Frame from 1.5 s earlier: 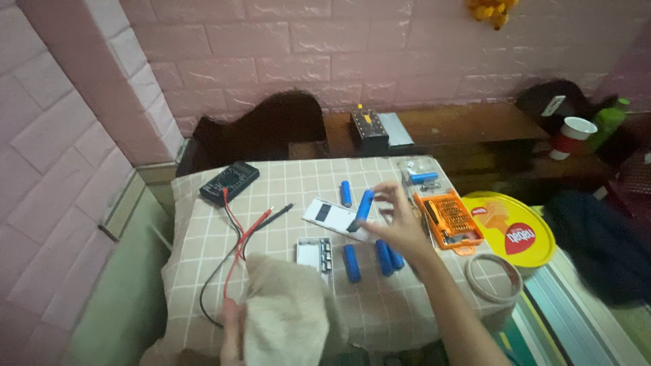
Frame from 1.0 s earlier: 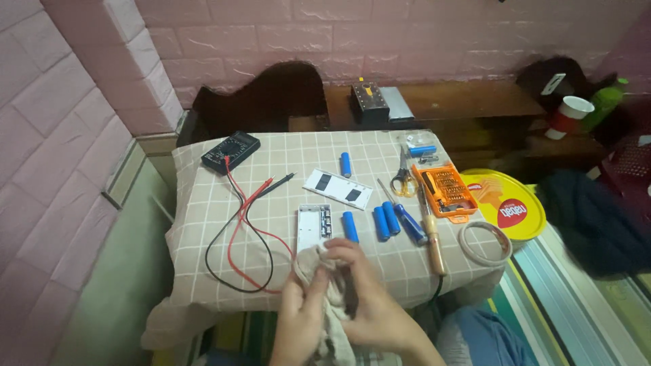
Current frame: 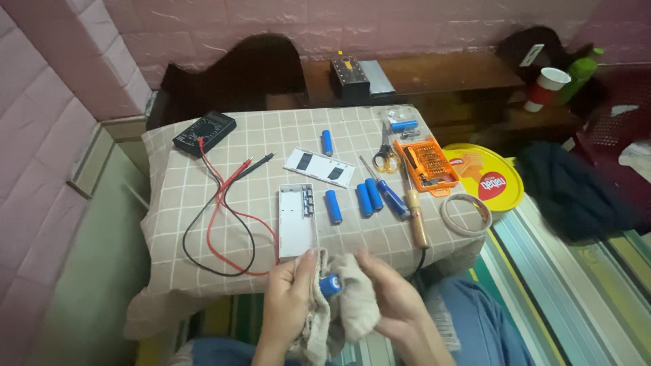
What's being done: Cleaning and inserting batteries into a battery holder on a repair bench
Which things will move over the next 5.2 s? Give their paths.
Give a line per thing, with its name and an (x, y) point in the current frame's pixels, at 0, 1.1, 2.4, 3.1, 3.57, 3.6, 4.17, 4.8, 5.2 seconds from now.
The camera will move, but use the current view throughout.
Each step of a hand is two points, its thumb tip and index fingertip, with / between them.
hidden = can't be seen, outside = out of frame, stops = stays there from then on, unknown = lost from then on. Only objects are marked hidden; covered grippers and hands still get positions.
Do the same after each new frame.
beige cleaning cloth: (336, 305) (311, 306) (308, 301) (318, 310) (314, 308) (314, 308) (280, 287) (278, 278) (283, 271)
blue cylindrical battery: (330, 286) (307, 279) (314, 267) (329, 267) (326, 269) (327, 267) (343, 202) stops
blue cylindrical battery: (328, 142) (328, 142) (328, 142) (328, 142) (328, 142) (328, 142) (328, 142) (325, 138) (318, 207)
left hand: (310, 251)/(299, 286) (300, 247)/(296, 281) (295, 248)/(304, 268) (301, 257)/(314, 265) (289, 250)/(303, 262) (285, 250)/(298, 255) (248, 254)/(261, 255) (243, 256)/(257, 250) (262, 259)/(252, 235)
right hand: (355, 251)/(340, 259) (317, 286)/(322, 283) (320, 287)/(318, 257) (332, 262)/(326, 259) (334, 268)/(337, 259) (336, 262)/(340, 255) (344, 212)/(342, 199) (318, 149)/(319, 149) (338, 208)/(324, 200)

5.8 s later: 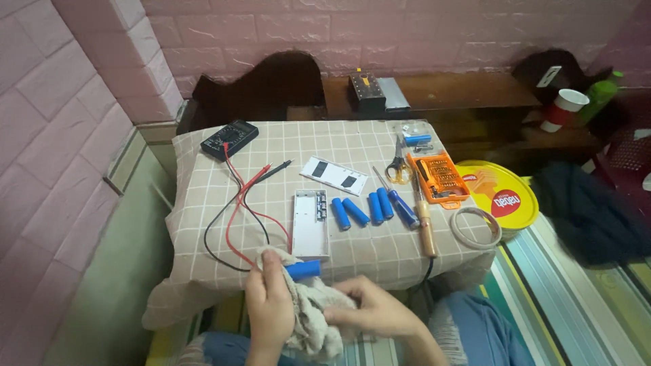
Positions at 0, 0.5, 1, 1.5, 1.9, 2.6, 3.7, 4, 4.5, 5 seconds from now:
beige cleaning cloth: (310, 310) (314, 304) (315, 304) (323, 305) (339, 305) (360, 303) (375, 302) (368, 310) (333, 300) (286, 284)
blue cylindrical battery: (302, 269) (304, 272) (307, 274) (320, 283) (330, 277) (356, 273) (375, 270) (361, 292) (353, 286) (366, 202)
left hand: (265, 253)/(285, 273) (297, 258)/(311, 282) (275, 259)/(292, 269) (293, 250)/(305, 257) (301, 248)/(311, 249) (326, 249)/(335, 247) (367, 287)/(357, 259) (332, 264)/(340, 261) (307, 256)/(304, 252) (250, 257)/(248, 253)
right hand: (327, 309)/(324, 308) (319, 299)/(305, 282) (334, 279)/(321, 259) (337, 284)/(340, 273) (346, 275)/(341, 261) (373, 266)/(362, 250) (381, 274)/(382, 268) (374, 283)/(390, 280) (346, 297)/(334, 274) (361, 204)/(366, 195)

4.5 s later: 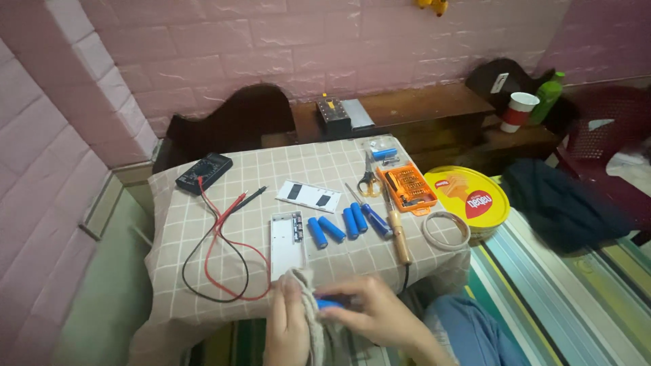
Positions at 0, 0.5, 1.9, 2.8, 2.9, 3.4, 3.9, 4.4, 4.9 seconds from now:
beige cleaning cloth: (313, 320) (267, 311) (293, 272) (321, 131) (323, 147) stops
blue cylindrical battery: (329, 303) (339, 219) (350, 224) stops
white battery holder case: (288, 246) (288, 246) (288, 246) (288, 246) (288, 246) (291, 252) (308, 251) stops
left hand: (285, 280)/(285, 276) (229, 288)/(228, 285) (260, 265)/(266, 266) unknown
right hand: (322, 315)/(310, 294) (336, 222)/(340, 212) (309, 275)/(309, 249) (334, 163)/(328, 143) (333, 174)/(327, 154) (364, 187)/(357, 178) (377, 209)/(368, 193) (366, 204)/(367, 199) (325, 247)/(309, 214)

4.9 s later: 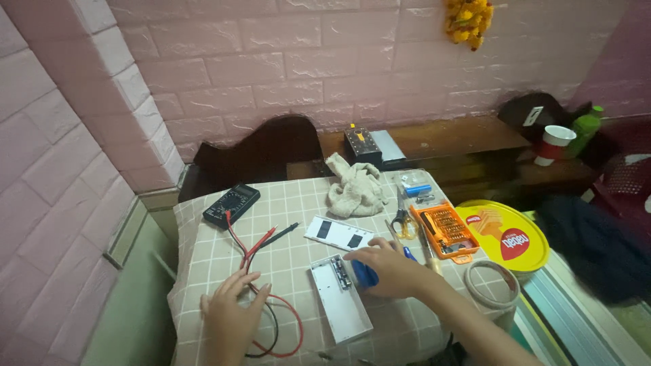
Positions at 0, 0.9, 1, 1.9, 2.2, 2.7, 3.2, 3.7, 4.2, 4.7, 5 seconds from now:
blue cylindrical battery: (370, 274) (370, 274) (370, 274) (370, 274) (370, 274) (370, 274) (370, 274) (380, 277) (369, 287) (340, 319) (338, 315)
blue cylindrical battery: (360, 271) (423, 253) (427, 250) (352, 279) (343, 282) (342, 284) (337, 281) stops
white battery holder case: (341, 299) (344, 297) (346, 298) (361, 305) (362, 306) (362, 308) (355, 303) (355, 303) (355, 304) (348, 302) (347, 302)
left hand: (269, 289)/(259, 277) (330, 277)/(324, 261) (328, 278)/(322, 257) (342, 291)/(335, 262) (340, 290)/(333, 261) (343, 293)/(343, 266) (347, 293)/(341, 273) (349, 294)/(341, 273) (343, 292)/(341, 273) stops
right hand: (360, 296)/(342, 258) (403, 273)/(439, 240) (409, 271)/(443, 240) (358, 285)/(342, 261) (348, 300)/(342, 283) (349, 298)/(341, 274) (378, 265)/(367, 236) (387, 301)/(364, 249) (360, 308)/(364, 283) (343, 338)/(343, 327) (347, 349)/(335, 336)

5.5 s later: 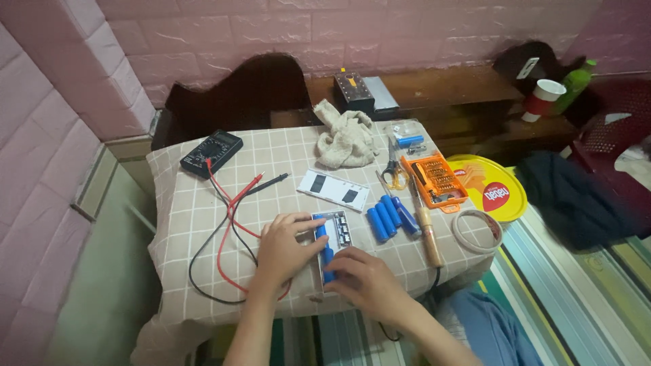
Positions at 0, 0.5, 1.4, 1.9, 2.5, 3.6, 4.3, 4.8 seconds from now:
blue cylindrical battery: (386, 219) (386, 219) (386, 219) (386, 219) (386, 219) (378, 207) (357, 235) (346, 250)
white battery holder case: (334, 251) (334, 250) (333, 252) (335, 252) (333, 253) (333, 255) (334, 258) (334, 267)
left hand: (328, 238)/(325, 222) (327, 238)/(325, 221) (327, 238)/(325, 222) (327, 238)/(325, 221) (325, 239)/(325, 222) (315, 228)/(316, 210) (308, 222)/(308, 218) (316, 227)/(314, 223)
right hand: (326, 287)/(327, 276) (329, 290)/(328, 289) (330, 282)/(325, 269) (327, 279)/(322, 261) (324, 298)/(322, 271) (377, 234)/(374, 181) (362, 257)/(358, 212) (345, 278)/(345, 226)

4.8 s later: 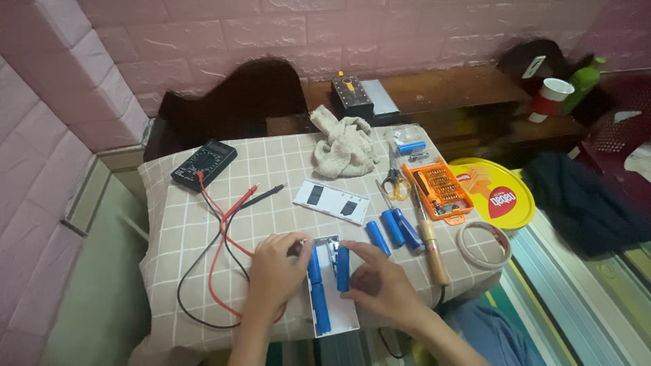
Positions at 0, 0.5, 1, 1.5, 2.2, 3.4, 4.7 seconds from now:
blue cylindrical battery: (313, 264) (303, 261) stops
blue cylindrical battery: (343, 268) (344, 267) (325, 287) (333, 299) (330, 303) (323, 301) (323, 301)
blue cylindrical battery: (393, 228) (393, 228) (393, 228) (393, 228) (393, 228) (394, 231) (307, 260)
white battery holder case: (331, 287) (325, 282) (320, 280) (319, 280) (318, 285) (320, 278) (319, 285)
left hand: (311, 244)/(310, 239) (313, 250)/(308, 230) (306, 243)/(307, 231) (305, 244)/(306, 232) (304, 247)/(306, 235) (294, 231)/(302, 232) (289, 236)/(303, 232)
right hand: (343, 299)/(342, 243) (344, 293)/(352, 260) (329, 311)/(316, 267) (315, 276)/(312, 270) (328, 340)/(324, 297) (389, 257)/(369, 208) (296, 237)/(304, 230)

